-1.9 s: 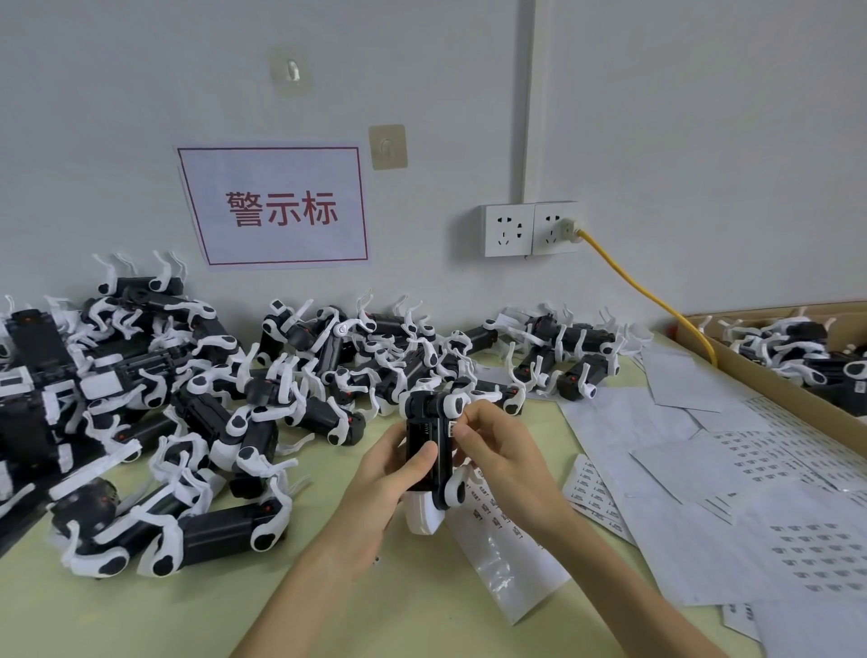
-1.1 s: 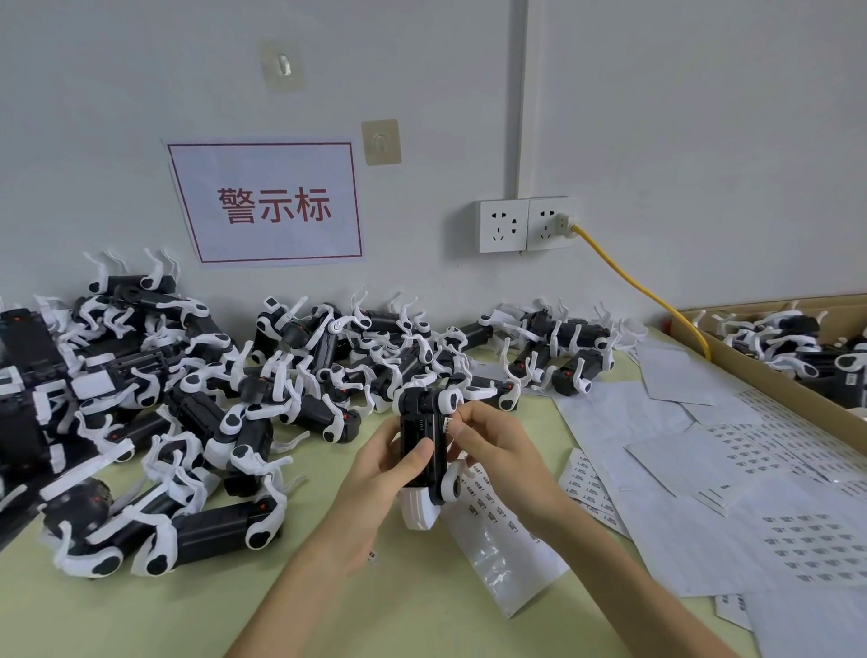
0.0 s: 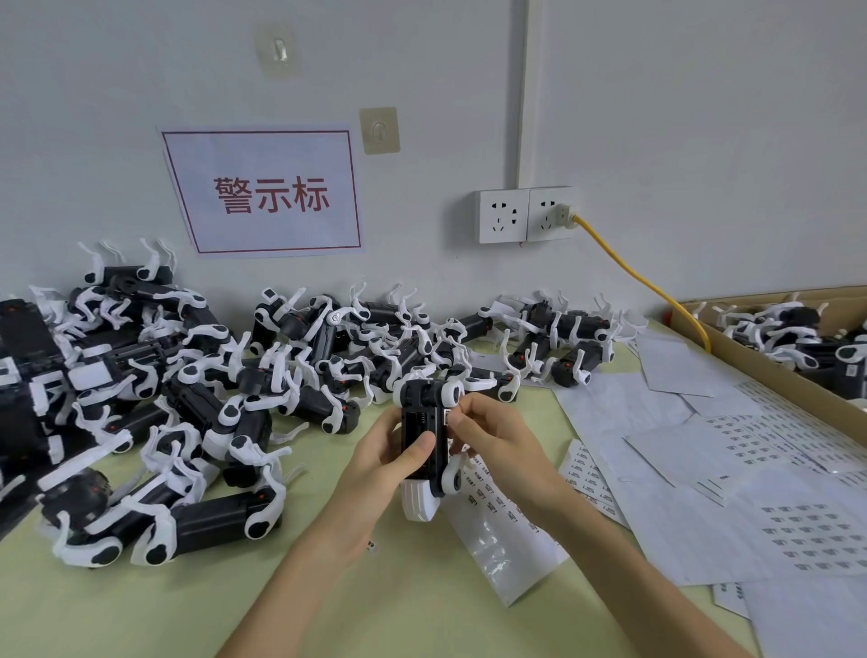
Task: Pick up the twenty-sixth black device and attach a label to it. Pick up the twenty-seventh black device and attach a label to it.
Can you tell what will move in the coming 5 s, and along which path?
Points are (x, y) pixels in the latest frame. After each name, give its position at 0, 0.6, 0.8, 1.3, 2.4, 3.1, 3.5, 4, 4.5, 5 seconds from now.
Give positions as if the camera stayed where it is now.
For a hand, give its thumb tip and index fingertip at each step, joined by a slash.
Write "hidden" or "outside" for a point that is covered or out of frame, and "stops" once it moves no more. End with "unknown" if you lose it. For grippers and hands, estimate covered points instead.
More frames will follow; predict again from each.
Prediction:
black device with white legs: (424, 442) (423, 444) (424, 436) (420, 446) (429, 462) (424, 467) (430, 458) (515, 381) hidden hidden
small warning label: (446, 417) (443, 415) (432, 405) (430, 420) (430, 433) (434, 431) (436, 430) hidden hidden hidden
left hand: (434, 434)/(435, 412) (434, 430)/(437, 409) (416, 420)/(445, 415) (418, 424)/(454, 436) (428, 439)/(454, 455) (434, 431)/(458, 458) (435, 442)/(457, 454) (377, 419)/(391, 419) (380, 426)/(388, 424) (396, 434)/(415, 433)
right hand: (451, 413)/(447, 435) (444, 410)/(480, 444) (465, 395)/(485, 437) (466, 385)/(439, 397) (455, 393)/(446, 411) (452, 414)/(445, 397) (465, 404)/(449, 410) (557, 352)/(539, 358) (542, 362)/(549, 330) (468, 408)/(472, 371)

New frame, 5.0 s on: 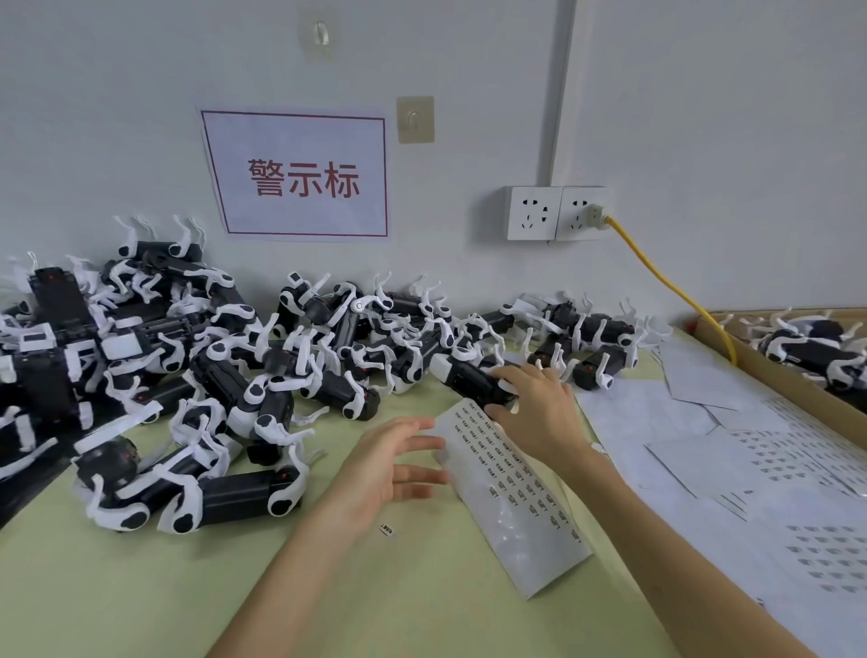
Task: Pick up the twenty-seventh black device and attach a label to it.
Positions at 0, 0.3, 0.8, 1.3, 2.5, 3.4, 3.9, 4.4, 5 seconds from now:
black device with white legs: (473, 381) (498, 359) (445, 410) (475, 434) (463, 495) (385, 462) (419, 457) stops
white label sheet: (505, 495) (505, 495) (505, 495) (505, 495) (505, 495) (501, 497) (506, 460) (503, 458) (515, 483)
left hand: (418, 423)/(437, 424) (426, 421)/(439, 417) (413, 383)/(425, 393) (443, 411)/(457, 395) (473, 447)/(484, 473) (392, 394)/(411, 406) (437, 428)/(455, 418) (439, 430)/(457, 411) (442, 438)/(456, 422)
right hand: (489, 403)/(494, 366) (517, 371)/(518, 351) (463, 401)/(435, 416) (462, 391)/(434, 432) (473, 399)/(459, 413) (485, 442)/(470, 391) (486, 401)/(477, 384) (459, 417)/(471, 382) (471, 413)/(464, 405)

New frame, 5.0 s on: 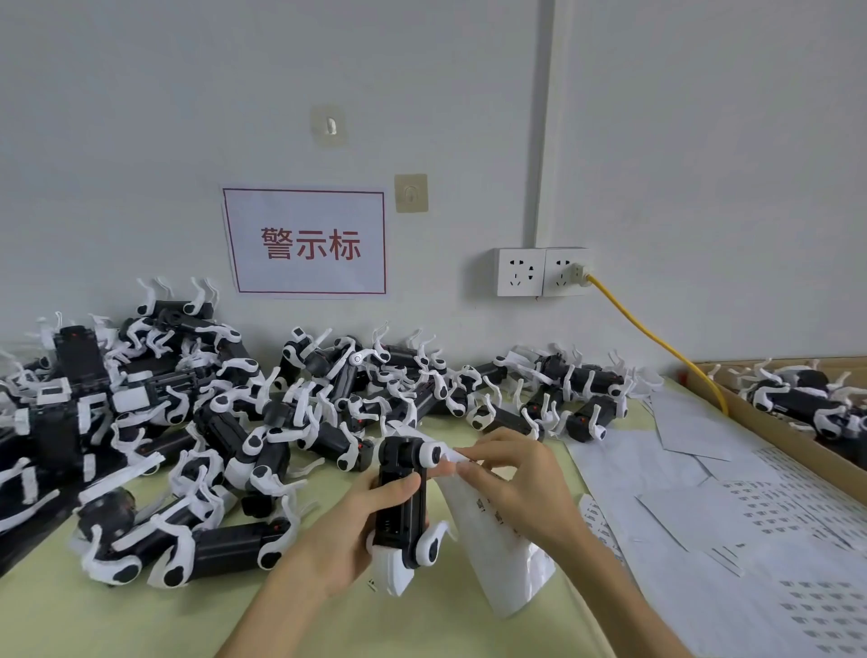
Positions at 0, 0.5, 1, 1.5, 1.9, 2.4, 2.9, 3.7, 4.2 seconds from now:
black device with white legs: (401, 509) (410, 523) (369, 480) (391, 490) (400, 494) (407, 499) (396, 481) (402, 491) (412, 498)
white label sheet: (490, 529) (494, 558) (487, 563) stops
small warning label: hidden hidden (479, 448) (456, 462) (458, 454) (461, 455) (441, 463) (433, 464) (430, 470)
left hand: (426, 487)/(444, 473) (439, 509)/(454, 494) (391, 443)/(398, 456) (409, 456)/(425, 481) (423, 466)/(433, 476) (433, 471)/(441, 477) (377, 423)/(439, 459) (388, 433)/(431, 467) (396, 435)/(445, 454)
right hand: (459, 463)/(452, 456) (476, 469)/(469, 482) (483, 456)/(479, 427) (460, 464)/(452, 437) (458, 456)/(458, 467) (457, 459)/(458, 472) (447, 464)/(452, 476) (439, 464)/(440, 477) (436, 469)/(439, 484)

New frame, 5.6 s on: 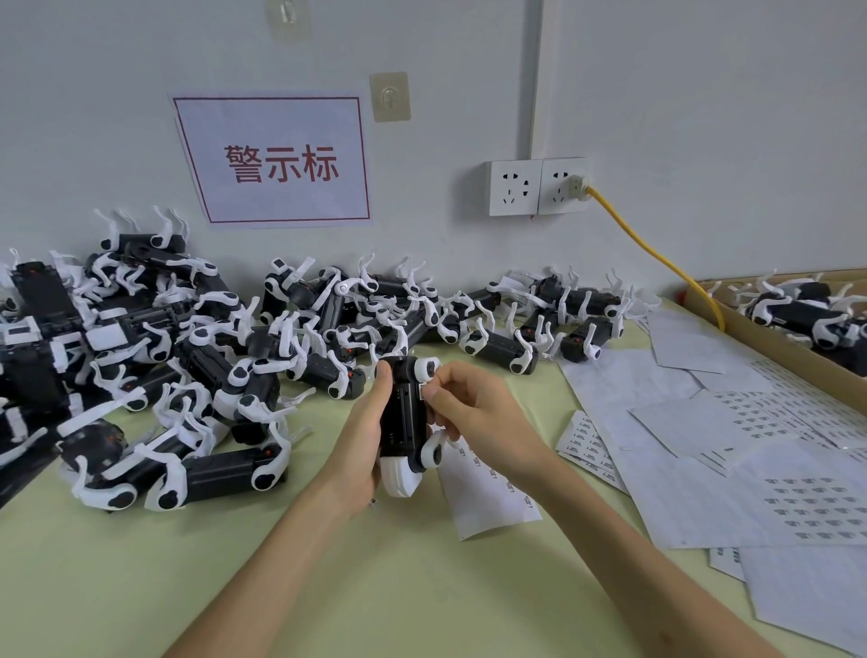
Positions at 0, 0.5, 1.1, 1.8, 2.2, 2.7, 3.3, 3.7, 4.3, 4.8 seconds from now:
black device with white legs: (404, 421) (399, 421) (383, 411) (416, 403) (414, 412) (412, 413) (416, 413) (411, 421) (428, 441) (621, 235)
small warning label: (421, 391) (417, 392) (391, 384) hidden hidden hidden hidden hidden (446, 417) hidden
left hand: (387, 359)/(438, 378) (383, 358)/(435, 393) (368, 349)/(410, 395) (429, 372)/(428, 377) (412, 379)/(416, 380) (419, 377)/(414, 376) (416, 388)/(416, 377) (432, 382)/(421, 385) (440, 407)/(443, 410) (371, 381)/(391, 388)
right hand: (425, 387)/(430, 404) (418, 387)/(445, 415) (434, 365)/(436, 346) (449, 352)/(432, 346) (442, 357)/(425, 356) (441, 358)/(423, 356) (441, 353)/(422, 354) (444, 368)/(430, 369) (465, 398)/(464, 396) (668, 291)/(605, 284)

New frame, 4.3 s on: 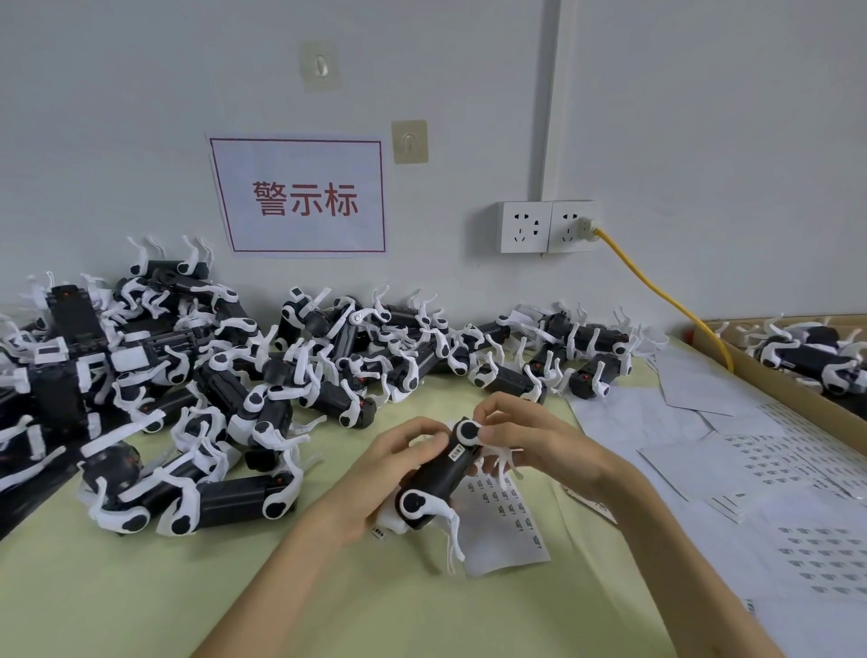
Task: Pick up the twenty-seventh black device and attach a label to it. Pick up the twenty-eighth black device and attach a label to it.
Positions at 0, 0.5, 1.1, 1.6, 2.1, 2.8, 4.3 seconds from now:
black device with white legs: (439, 475) (630, 279) hidden hidden hidden hidden hidden
black device with white legs: (336, 400) (336, 400) (336, 400) (412, 408) (470, 386) (428, 405) (400, 391)
left hand: (452, 441)/(453, 444) (383, 411)/(402, 419) (366, 413)/(336, 386) (397, 403)/(403, 419) (428, 429)/(446, 422) (381, 386)/(443, 396) (396, 390)/(420, 391)
right hand: (477, 433)/(475, 431) (676, 335)/(614, 325) (644, 366)/(617, 356) (573, 375)/(558, 380) (476, 393)/(464, 385) (413, 448)/(427, 377) (414, 444)/(431, 382)

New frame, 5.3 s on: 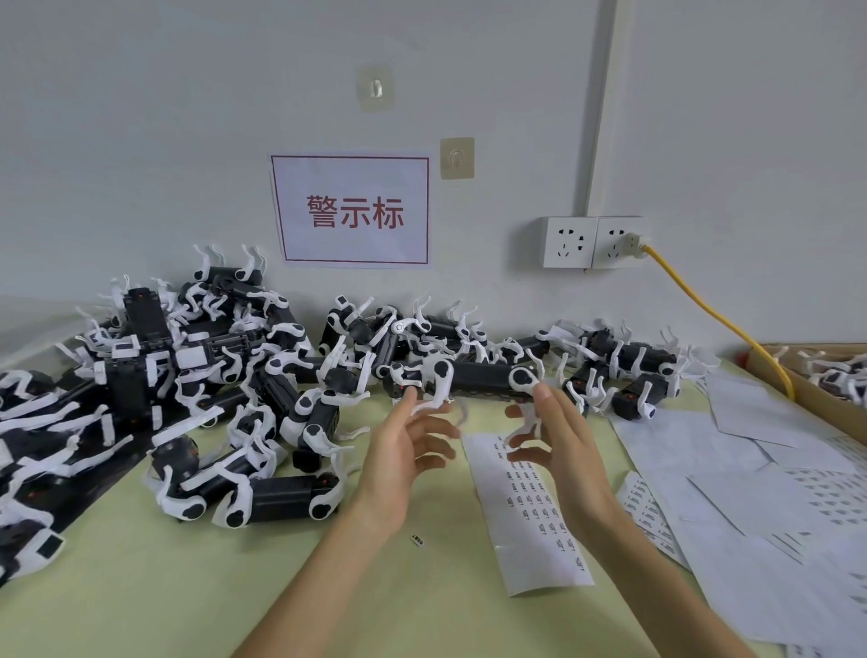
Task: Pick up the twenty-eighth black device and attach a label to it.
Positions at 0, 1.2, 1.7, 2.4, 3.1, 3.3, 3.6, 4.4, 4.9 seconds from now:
black device with white legs: (471, 379) (400, 418) (416, 433) (441, 446) (451, 452) (448, 451) (417, 437) (443, 454) (458, 467)
white label sheet: (523, 511) (523, 514) (524, 488) (519, 501) (511, 502) (507, 487) (513, 510) stops
small warning label: hidden hidden hidden hidden (514, 431) (526, 404) (513, 415) (501, 422) (513, 414)
left hand: (417, 387)/(452, 414) (419, 403)/(437, 408) (438, 404)/(441, 417) (473, 434)/(484, 445) (486, 448)/(500, 427) (479, 453)/(486, 437) (441, 432)/(442, 425) (472, 451)/(474, 441) (488, 476)/(494, 459)
right hand: (534, 383)/(513, 389) (493, 473)/(503, 432) (505, 458)/(498, 424) (491, 437)/(495, 420) (522, 422)/(515, 433) (531, 410)/(525, 407) (523, 427)/(514, 397) (502, 419)/(498, 432) (506, 425)/(498, 427)

